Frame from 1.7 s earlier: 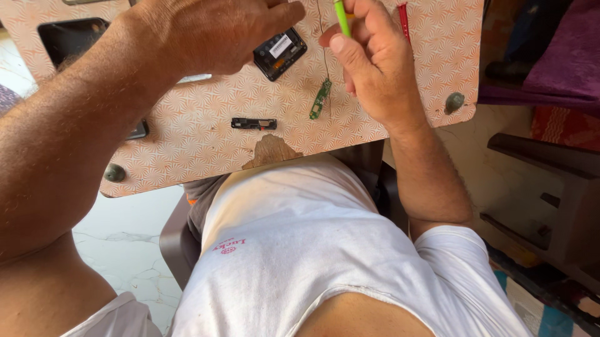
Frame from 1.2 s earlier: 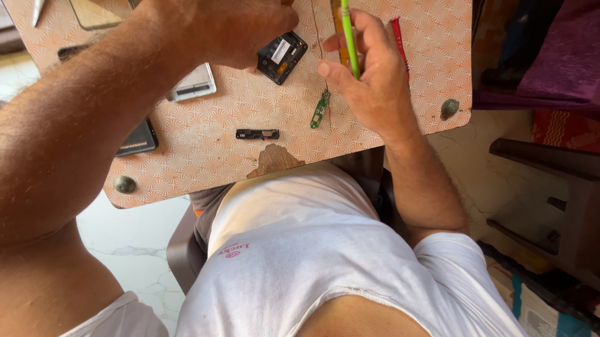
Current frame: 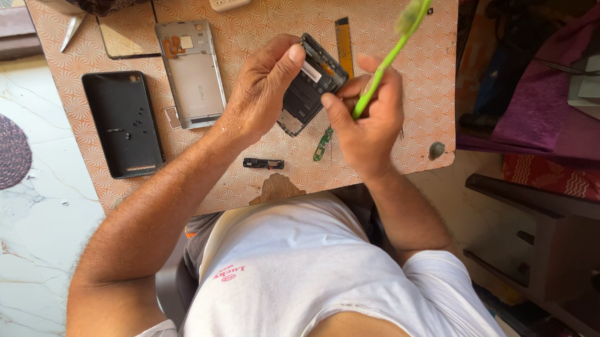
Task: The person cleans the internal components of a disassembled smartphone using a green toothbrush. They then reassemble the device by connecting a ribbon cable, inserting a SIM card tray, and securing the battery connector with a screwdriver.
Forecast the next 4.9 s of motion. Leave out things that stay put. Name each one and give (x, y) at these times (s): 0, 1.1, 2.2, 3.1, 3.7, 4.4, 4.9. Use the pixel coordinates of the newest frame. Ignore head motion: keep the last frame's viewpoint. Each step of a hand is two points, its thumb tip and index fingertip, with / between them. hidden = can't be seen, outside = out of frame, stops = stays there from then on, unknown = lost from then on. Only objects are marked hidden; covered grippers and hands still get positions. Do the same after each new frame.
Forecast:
green toothbrush: (390, 56) (377, 88) (342, 73) (346, 64) (347, 67) (367, 70) (347, 80)
opened black smartphone body: (305, 86) (284, 111) (280, 139) (280, 138) (279, 138) (279, 146) (278, 144)
left hand: (298, 52)/(313, 58) (307, 96)/(322, 93) (320, 121)/(334, 112) (320, 118)/(336, 111) (321, 117)/(336, 110) (320, 127)/(338, 117) (322, 128)/(338, 120)
right hand: (327, 95)/(362, 64) (367, 123)/(378, 88) (374, 40)/(344, 56) (375, 37)/(346, 49) (379, 33)/(351, 43) (405, 39)/(368, 51) (385, 53)/(351, 59)

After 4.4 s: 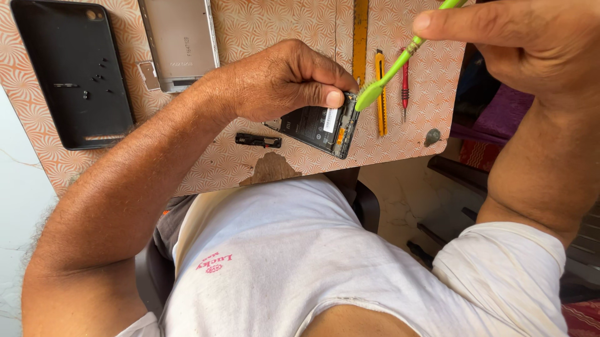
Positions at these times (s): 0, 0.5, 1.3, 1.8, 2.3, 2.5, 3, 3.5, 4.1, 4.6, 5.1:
green toothbrush: (412, 47) (388, 54) (382, 85) (426, 53) (420, 49) (426, 44) (394, 47) (388, 59) (387, 66) (389, 52) (393, 46)
opened black smartphone body: (316, 122) (315, 120) (309, 113) (307, 108) (307, 109) (307, 110) (310, 113) (312, 116) (314, 120) (311, 113) (312, 114)
left hand: (342, 104)/(358, 94) (344, 104)/(358, 98) (343, 88)/(352, 92) (341, 92)/(336, 84) (340, 104)/(338, 85) (336, 102)/(337, 87) (341, 107)/(343, 88) (341, 114)/(344, 94) (342, 115)/(345, 97) (342, 109)/(343, 91) (341, 111)/(341, 94)
right hand: (460, 20)/(424, 25) (435, 31)/(403, 31) (386, 91)/(384, 67) (435, 47)/(434, 40) (435, 36)/(433, 38) (452, 21)/(439, 32) (415, 28)/(408, 42) (418, 28)/(406, 43) (421, 32)/(398, 49) (432, 24)/(408, 32) (432, 30)/(410, 39)

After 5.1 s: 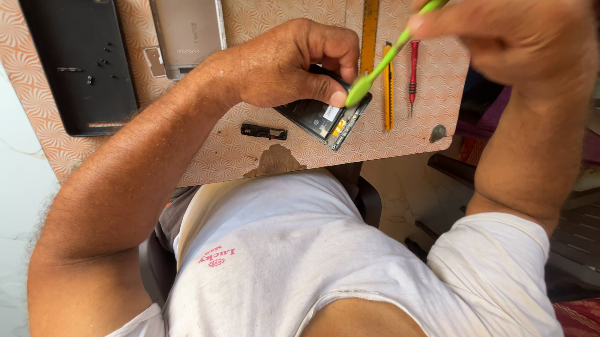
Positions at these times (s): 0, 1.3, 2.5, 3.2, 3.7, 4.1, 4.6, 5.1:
green toothbrush: (400, 42) (381, 21) (388, 18) (390, 20) (388, 16) (389, 21) (390, 17) outside
opened black smartphone body: (319, 109) (292, 95) (293, 94) (296, 89) (294, 89) (293, 92) (292, 91) (293, 85)
left hand: (347, 106)/(347, 90) (328, 84)/(328, 69) (330, 90)/(332, 76) (332, 84)/(334, 71) (330, 84)/(332, 70) (327, 90)/(331, 73) (327, 91)/(331, 74) (331, 81)/(331, 64)
right hand: (439, 26)/(418, 34) outside/(392, 0) outside/(399, 7) outside/(406, 6) outside/(407, 2) outside/(405, 7) outside/(408, 2) outside

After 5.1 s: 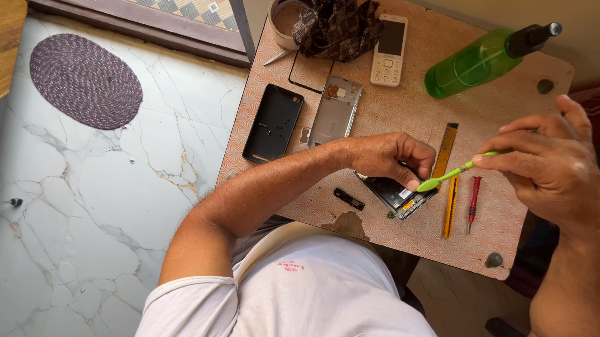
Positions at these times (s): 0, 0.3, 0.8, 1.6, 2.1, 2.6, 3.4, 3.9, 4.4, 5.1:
green toothbrush: (467, 166) (463, 188) (467, 189) (470, 195) (455, 195) (467, 192) (458, 199) (436, 214) (479, 204) hidden
opened black smartphone body: (394, 190) (397, 211) stops
left hand: (420, 195)/(422, 186) (414, 210)/(418, 201) (419, 212)/(424, 203) (416, 211)/(422, 201) stops
right hand: (490, 161)/(478, 165) (500, 186)/(482, 184) (493, 186)/(480, 185) (491, 191)/(477, 189) (482, 188)/(469, 184) (495, 195)/(475, 190) (485, 199)/(468, 193) (471, 215)/(457, 205) (509, 201)/(489, 197) unknown

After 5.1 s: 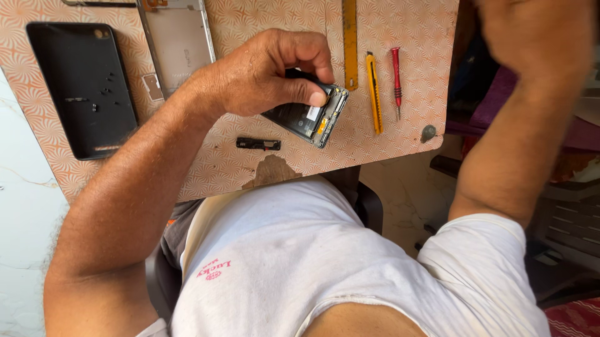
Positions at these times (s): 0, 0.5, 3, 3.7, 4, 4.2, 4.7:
opened black smartphone body: (303, 110) (304, 107) (307, 53) (321, 45) (318, 43) stops
left hand: (327, 102)/(328, 85) (325, 90)/(327, 81) (286, 42)/(280, 33) (323, 62)/(328, 32) (321, 67)/(324, 27) (321, 66)/(322, 25) (313, 57)/(314, 18)

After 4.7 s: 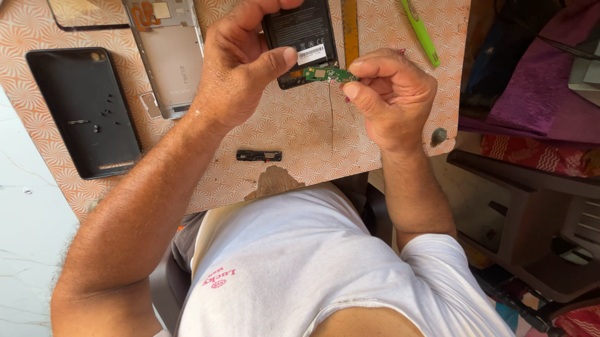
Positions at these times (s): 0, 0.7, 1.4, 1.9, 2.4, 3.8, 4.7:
opened black smartphone body: (299, 37) (303, 35) (306, 39) (313, 47) (316, 53) stops
small green circuit board: (329, 74) (322, 84) (338, 97) (339, 95) (373, 103) (338, 101) (325, 94)
left hand: (296, 57)/(294, 13) (298, 57)/(296, 13) (286, 48)/(299, 16) (292, 57)/(303, 32) (290, 64)/(300, 41) (289, 66)/(305, 37) (288, 84)/(309, 31)
right hand: (349, 86)/(359, 71) (341, 90)/(348, 75) (359, 102)/(366, 85) (361, 101)/(373, 85) (392, 103)/(405, 88) (358, 109)/(367, 93) (346, 100)/(355, 87)

